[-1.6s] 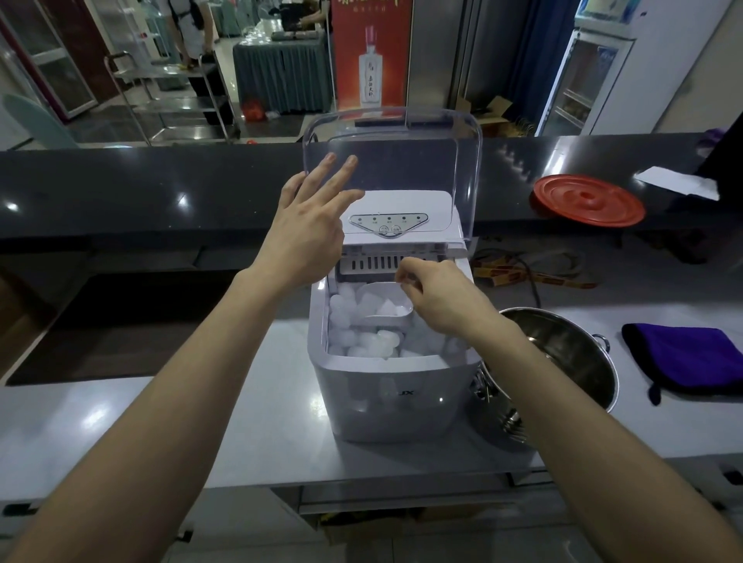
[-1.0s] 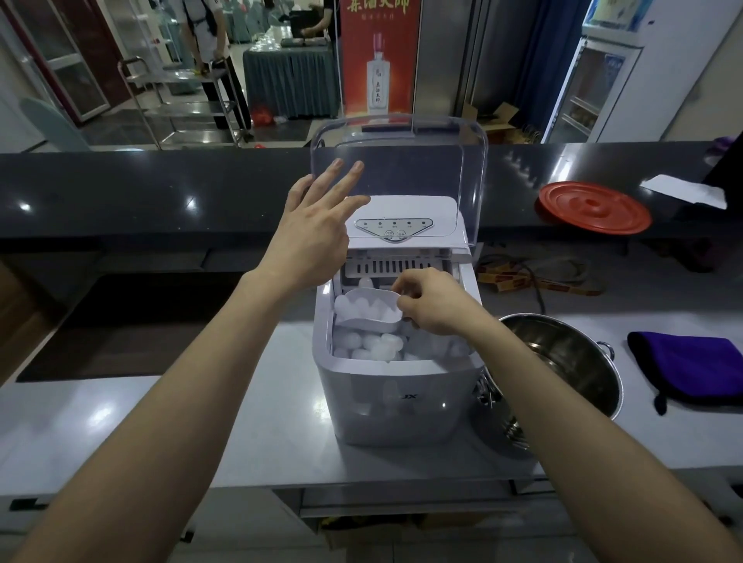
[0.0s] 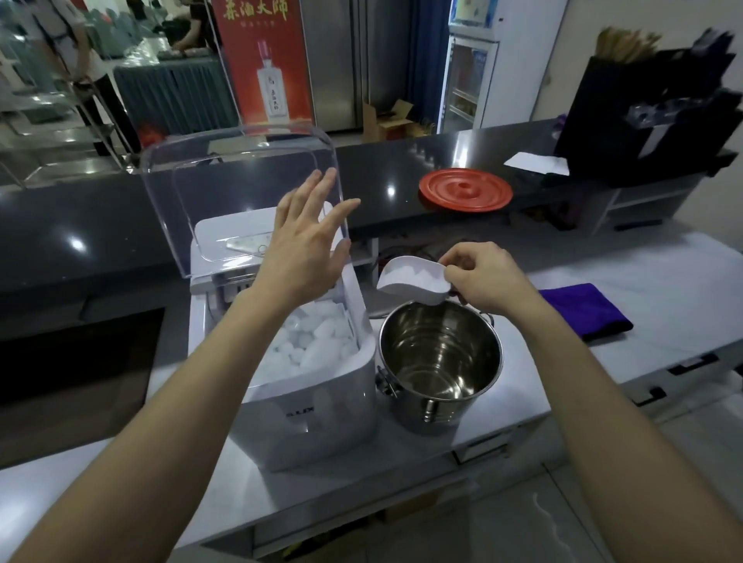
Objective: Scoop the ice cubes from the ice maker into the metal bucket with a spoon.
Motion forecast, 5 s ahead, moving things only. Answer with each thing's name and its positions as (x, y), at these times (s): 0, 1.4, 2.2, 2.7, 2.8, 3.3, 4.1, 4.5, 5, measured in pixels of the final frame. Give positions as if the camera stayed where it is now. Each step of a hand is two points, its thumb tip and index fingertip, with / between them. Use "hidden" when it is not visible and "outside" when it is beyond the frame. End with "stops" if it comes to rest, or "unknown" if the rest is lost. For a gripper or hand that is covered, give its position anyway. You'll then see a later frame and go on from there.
white plastic ice scoop: (414, 280) (413, 377) (412, 291) (310, 316) (304, 328) (300, 342) (276, 344) (268, 348) (274, 328)
left hand: (348, 236)/(353, 192) (335, 237)/(343, 212) (308, 229)/(328, 182) (236, 230)/(256, 189) (227, 234)/(247, 190) (221, 235)/(247, 194) (212, 240)/(243, 197) stops
right hand: (450, 270)/(438, 272) (433, 351)/(417, 349) (436, 268)/(430, 271) (316, 279)/(307, 272) (306, 290)/(293, 285) (318, 311)/(307, 315) (306, 308)/(302, 319) (296, 318)/(296, 325) (306, 301)/(302, 313)

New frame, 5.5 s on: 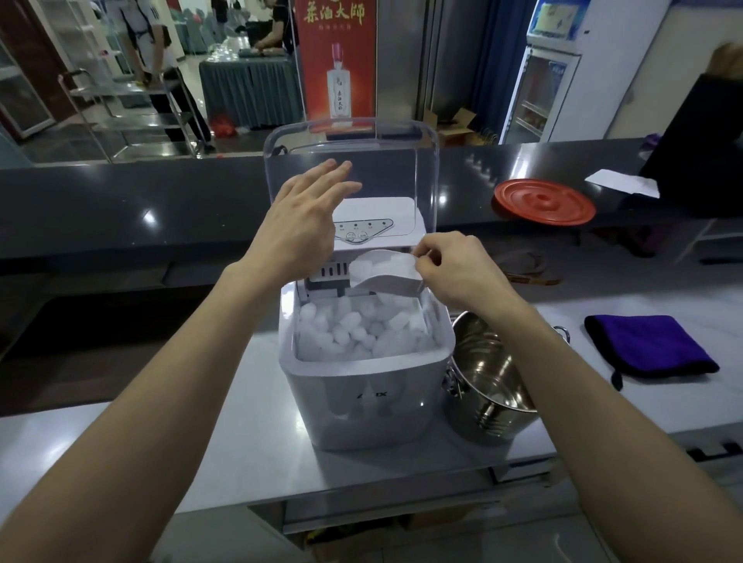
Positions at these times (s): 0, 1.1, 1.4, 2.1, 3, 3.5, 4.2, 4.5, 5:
white plastic ice scoop: (385, 273) (497, 324) (485, 342) (471, 376) (485, 330) (462, 273) (387, 306) (367, 302) (356, 315)
left hand: (320, 216)/(356, 178) (430, 234)/(436, 197) (432, 238)/(438, 203) (433, 238)/(436, 209) (431, 239)/(441, 208) (375, 231)/(394, 195) (355, 235)/(377, 202) (346, 234)/(374, 205) (329, 216)/(358, 196)
right hand: (427, 256)/(416, 267) (538, 320)/(528, 320) (528, 336)/(515, 331) (504, 361)/(494, 358) (510, 309)/(513, 317) (494, 246)/(491, 258) (411, 281)/(415, 287) (380, 279)/(379, 278) (371, 284)/(365, 281)

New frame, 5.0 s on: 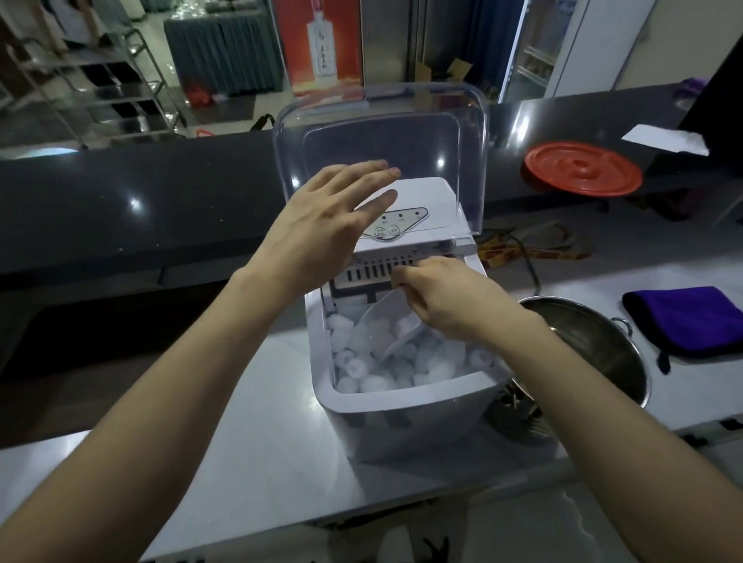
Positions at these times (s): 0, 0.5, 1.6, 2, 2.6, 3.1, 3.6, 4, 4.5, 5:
white plastic ice scoop: (390, 322) (391, 323) (386, 310) (441, 279) (530, 280) (547, 325) (527, 351) (512, 373) (526, 371) (545, 312)
left hand: (355, 211)/(388, 183) (356, 211)/(388, 182) (362, 213)/(390, 190) (394, 195)/(420, 174) (479, 206)/(500, 180) (502, 200)/(496, 184) (498, 207)/(485, 191) (494, 206)/(482, 190) (495, 206)/(485, 192) (464, 195)/(475, 184)
right hand: (406, 285)/(397, 280) (416, 288)/(416, 294) (427, 281)/(416, 288) (488, 255)/(476, 263) (585, 267)/(570, 271) (599, 324)/(588, 323) (576, 355)/(564, 343) (552, 362)/(539, 354) (560, 341)/(554, 343) (595, 287)/(591, 295)

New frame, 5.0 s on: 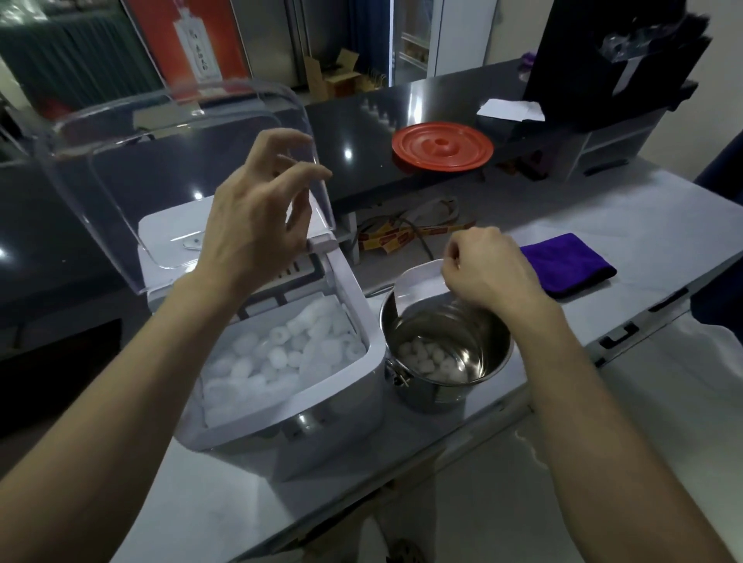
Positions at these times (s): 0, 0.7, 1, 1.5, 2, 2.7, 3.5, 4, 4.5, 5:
white plastic ice scoop: (420, 289) (280, 310) (272, 340) (274, 348) (278, 344) (265, 371) (263, 327) (329, 276) (417, 273) (431, 303)
left hand: (305, 193)/(316, 180) (164, 200)/(181, 178) (171, 226)/(174, 180) (181, 240)/(177, 174) (184, 240)/(180, 173) (182, 241)/(178, 173) (177, 226)/(182, 172) (259, 222)/(267, 175) (317, 209)/(310, 182) (331, 203)/(328, 188)
right hand: (455, 257)/(455, 265) (303, 268)/(308, 269) (279, 295)/(283, 294) (269, 303)/(269, 303) (283, 294)/(283, 297) (264, 324)/(266, 330) (280, 284)/(278, 290) (356, 242)/(353, 250) (451, 245)/(446, 253) (474, 292)/(459, 289)

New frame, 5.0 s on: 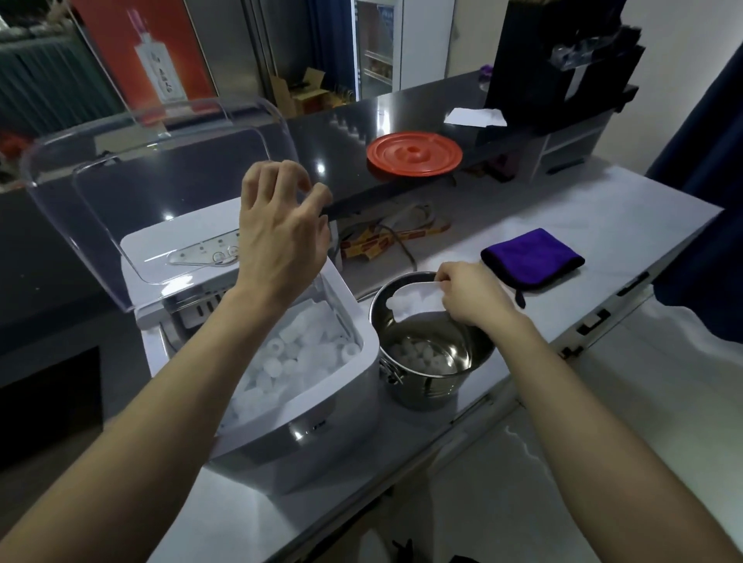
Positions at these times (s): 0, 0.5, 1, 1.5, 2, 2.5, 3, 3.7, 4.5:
white plastic ice scoop: (417, 302) (404, 324) (414, 319) (340, 260) (292, 299) (276, 314) (294, 318) (325, 307) (329, 302)
left hand: (314, 211)/(310, 196) (317, 211)/(312, 201) (318, 215)/(310, 195) (269, 226)/(273, 179) (221, 241)/(217, 196) (218, 243)/(218, 198) (207, 247)/(209, 200) (226, 243)/(217, 203) (231, 245)/(225, 203)
right hand: (456, 288)/(442, 287) (439, 303)/(430, 304) (446, 298)/(436, 299) (370, 224)/(364, 230) (291, 253)/(284, 254) (272, 265)/(252, 266) (283, 269)/(286, 273) (318, 263)/(327, 271) (332, 259)/(336, 268)

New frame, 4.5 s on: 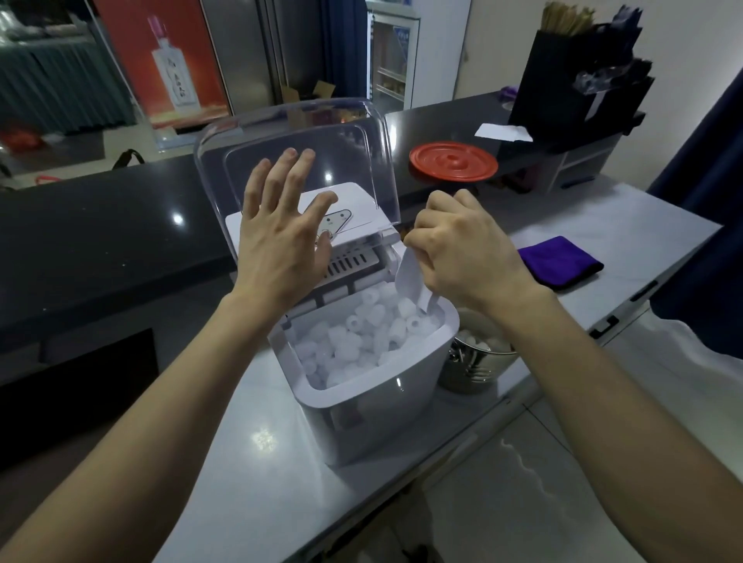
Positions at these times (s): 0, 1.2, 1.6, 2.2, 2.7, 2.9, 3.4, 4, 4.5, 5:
white plastic ice scoop: (414, 280) (401, 297) (394, 306) (373, 329) (372, 338) (373, 340) (371, 341) (360, 337) (355, 332) (349, 316)
left hand: (322, 228)/(322, 190) (326, 231)/(326, 190) (326, 232)/(326, 189) (323, 232)/(327, 192) (322, 234)/(328, 189) (322, 235)/(329, 189) (322, 236)/(327, 191) (318, 233)/(324, 192) (308, 220)/(318, 192) (301, 215)/(318, 185)
right hand: (422, 241)/(420, 251) (416, 261)/(414, 274) (399, 269)/(397, 279) (383, 299)/(384, 307) (379, 306)/(390, 314) (375, 305)/(387, 315) (375, 301)/(385, 311) (379, 298)/(379, 303) (382, 298)/(379, 300) (379, 284)/(375, 287)

